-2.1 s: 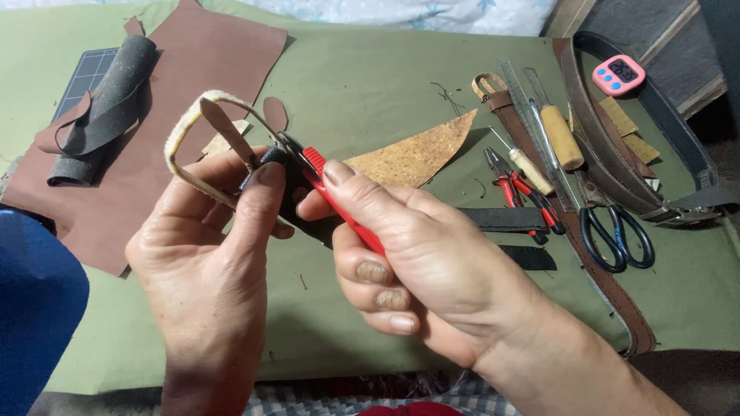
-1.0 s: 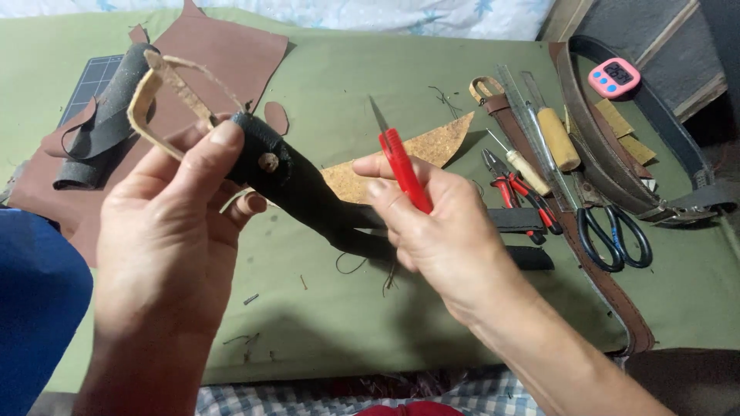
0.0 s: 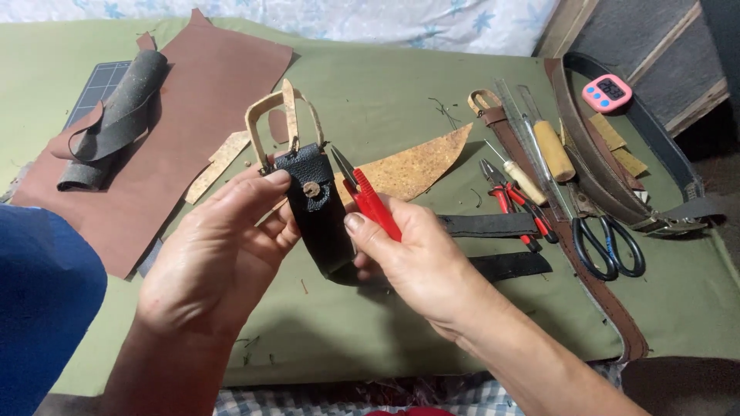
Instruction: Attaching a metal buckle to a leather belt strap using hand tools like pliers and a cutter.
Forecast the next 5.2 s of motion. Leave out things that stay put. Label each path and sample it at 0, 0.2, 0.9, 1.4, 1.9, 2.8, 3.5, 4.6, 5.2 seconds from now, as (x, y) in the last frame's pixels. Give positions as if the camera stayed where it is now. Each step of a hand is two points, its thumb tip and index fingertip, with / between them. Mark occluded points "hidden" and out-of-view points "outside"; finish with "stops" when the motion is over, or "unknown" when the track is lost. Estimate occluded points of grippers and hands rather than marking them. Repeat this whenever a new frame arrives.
black leather belt with tan buckle: (324, 231) (322, 229) (308, 178) (317, 169) (325, 190) (329, 194) (287, 215) (314, 210) (318, 213)
red thread snips: (368, 196) (367, 194) (410, 161) (380, 167) (376, 182) (371, 111) (431, 168) hidden hidden
left hand: (281, 177)/(289, 177) (284, 181)/(287, 190) (255, 123)/(272, 110) (240, 69)/(239, 58) (273, 134)/(287, 107) (288, 125)/(275, 122) (253, 164)/(265, 149) (279, 153)/(284, 147) (289, 157)/(277, 162)
right hand: (350, 219)/(342, 227) (349, 217)/(343, 226) (385, 177)/(361, 165) (361, 189)/(345, 186) (357, 196)/(337, 197) (328, 142)/(344, 153) (429, 181)/(437, 178) (318, 141)/(322, 151) (325, 153)/(329, 162)

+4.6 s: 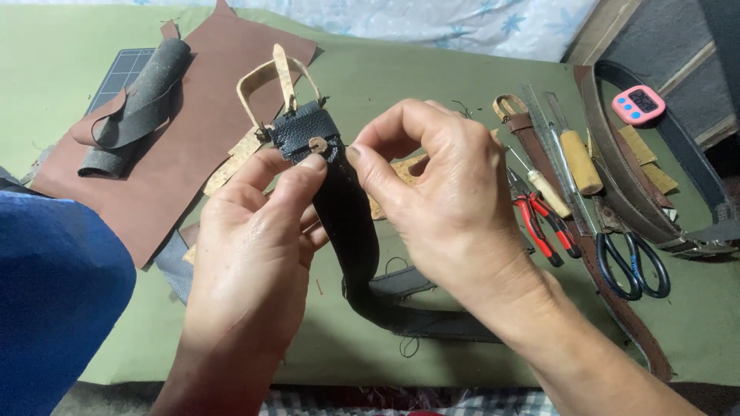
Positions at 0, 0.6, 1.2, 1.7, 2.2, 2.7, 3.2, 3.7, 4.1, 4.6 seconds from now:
black leather belt with tan buckle: (348, 220) (351, 222) (335, 221) (342, 232) (331, 162) (367, 229) (367, 223) (363, 222) (358, 223) (365, 226)
left hand: (317, 159)/(321, 153) (326, 163)/(313, 168) (321, 164)/(308, 175) (314, 170)/(296, 191) (337, 181)/(319, 192) (342, 177)/(344, 168) (353, 177)/(308, 133) (346, 177)/(336, 177) (322, 174)/(312, 179) (314, 164)/(320, 170)
right hand: (358, 149)/(362, 159) (365, 162)/(370, 172) (348, 207)/(350, 213) (351, 199)/(347, 207) (347, 211)/(345, 218) (372, 138)/(353, 158) (369, 148)/(372, 151) (361, 152)/(365, 155) (361, 160)/(362, 162) (364, 162)/(365, 159)

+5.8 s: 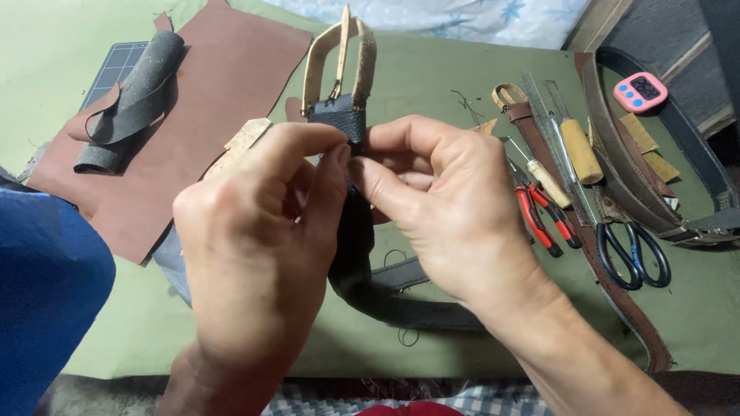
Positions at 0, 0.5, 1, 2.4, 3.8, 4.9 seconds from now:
black leather belt with tan buckle: (355, 225) (360, 218) (369, 218) (367, 227) (341, 229) (355, 235)
left hand: (340, 150)/(340, 158) (344, 176)/(355, 149) (332, 178)/(351, 164) (355, 165)/(359, 169) (293, 168)/(306, 194) (336, 186)/(336, 191)
right hand: (351, 168)/(357, 146) (368, 153)/(354, 145) (370, 133)/(358, 133) (355, 171)/(352, 137) (353, 163)/(335, 150) (344, 184)/(349, 160)

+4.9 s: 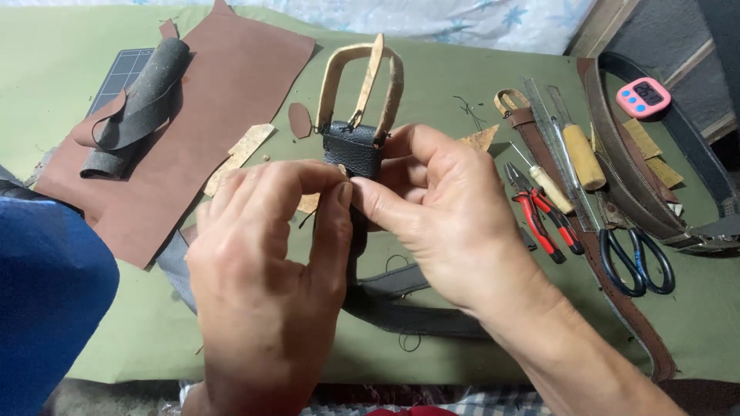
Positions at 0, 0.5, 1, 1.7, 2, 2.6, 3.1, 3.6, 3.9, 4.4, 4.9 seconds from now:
black leather belt with tan buckle: (357, 237) (362, 231) (341, 233) (339, 236) (353, 240) (358, 237) (336, 231) (335, 236) (333, 235) (347, 238) (346, 244)
left hand: (338, 188)/(339, 193) (348, 200)/(347, 205) (308, 164)/(303, 212) (311, 155)/(323, 190) (344, 171)/(343, 191) (348, 188)/(344, 205) (313, 179)/(310, 193) (309, 147)/(310, 187) (321, 156)/(324, 173) (337, 166)/(331, 181) (343, 171)/(339, 188)
right hand: (347, 187)/(352, 163) (355, 165)/(349, 158) (350, 177)/(344, 151) (339, 187)/(359, 172) (350, 188)/(358, 169) (356, 171)/(351, 155) (355, 168)/(347, 160) (341, 186)/(345, 153) (336, 186)/(342, 162) (348, 182)/(346, 153) (352, 162)/(344, 150)

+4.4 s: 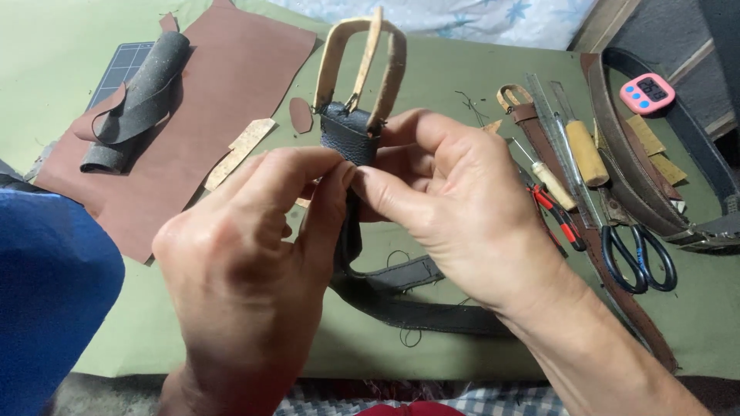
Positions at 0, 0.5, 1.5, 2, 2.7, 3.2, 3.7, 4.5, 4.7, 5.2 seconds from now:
black leather belt with tan buckle: (350, 233) (350, 240) (342, 227) (354, 218) (363, 212) (352, 218) (373, 208) (321, 135) (318, 133) (367, 219)
left hand: (341, 160)/(335, 175) (347, 165)/(343, 182) (328, 153)/(351, 164) (314, 141)/(320, 144) (319, 150)/(319, 152) (317, 150)/(301, 166) (309, 155)/(309, 178) (325, 162)/(300, 155) (321, 162)/(310, 154) (335, 167)/(321, 141)
right hand: (352, 177)/(350, 147) (356, 157)/(348, 144) (357, 157)/(352, 134) (356, 139)/(365, 128) (363, 141)/(359, 107) (359, 152)/(364, 157) (338, 174)/(350, 187) (350, 165)/(348, 171) (347, 167)/(340, 174) (359, 142)/(355, 156)

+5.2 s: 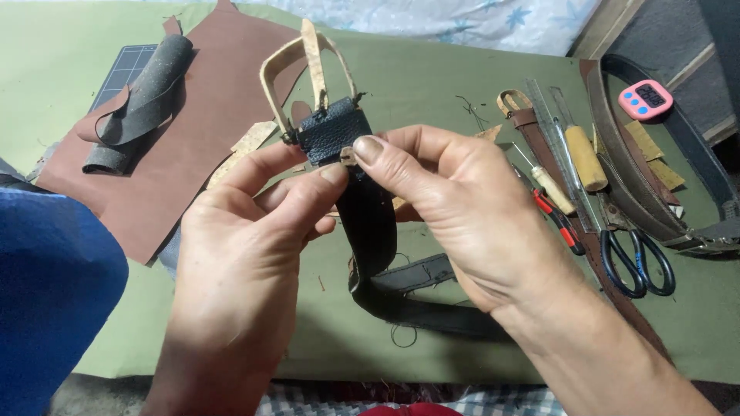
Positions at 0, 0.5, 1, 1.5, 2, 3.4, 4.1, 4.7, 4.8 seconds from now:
black leather belt with tan buckle: (370, 222) (372, 219) (361, 216) (342, 215) (345, 213) (358, 224) (350, 225) stops
left hand: (339, 170)/(325, 144) (350, 174)/(320, 142) (311, 147)/(334, 153) (317, 160)/(288, 136) (279, 131)/(308, 132) (312, 148)/(344, 158) (308, 152)/(335, 155) (328, 147)/(343, 171) (325, 145)/(334, 165)
right hand: (362, 146)/(358, 159) (377, 133)/(379, 150) (419, 112)/(378, 148) (338, 202)/(330, 178) (350, 196)/(366, 218) (377, 152)/(373, 156) (374, 156)/(378, 163) (374, 162)/(368, 158) (400, 139)/(393, 121)

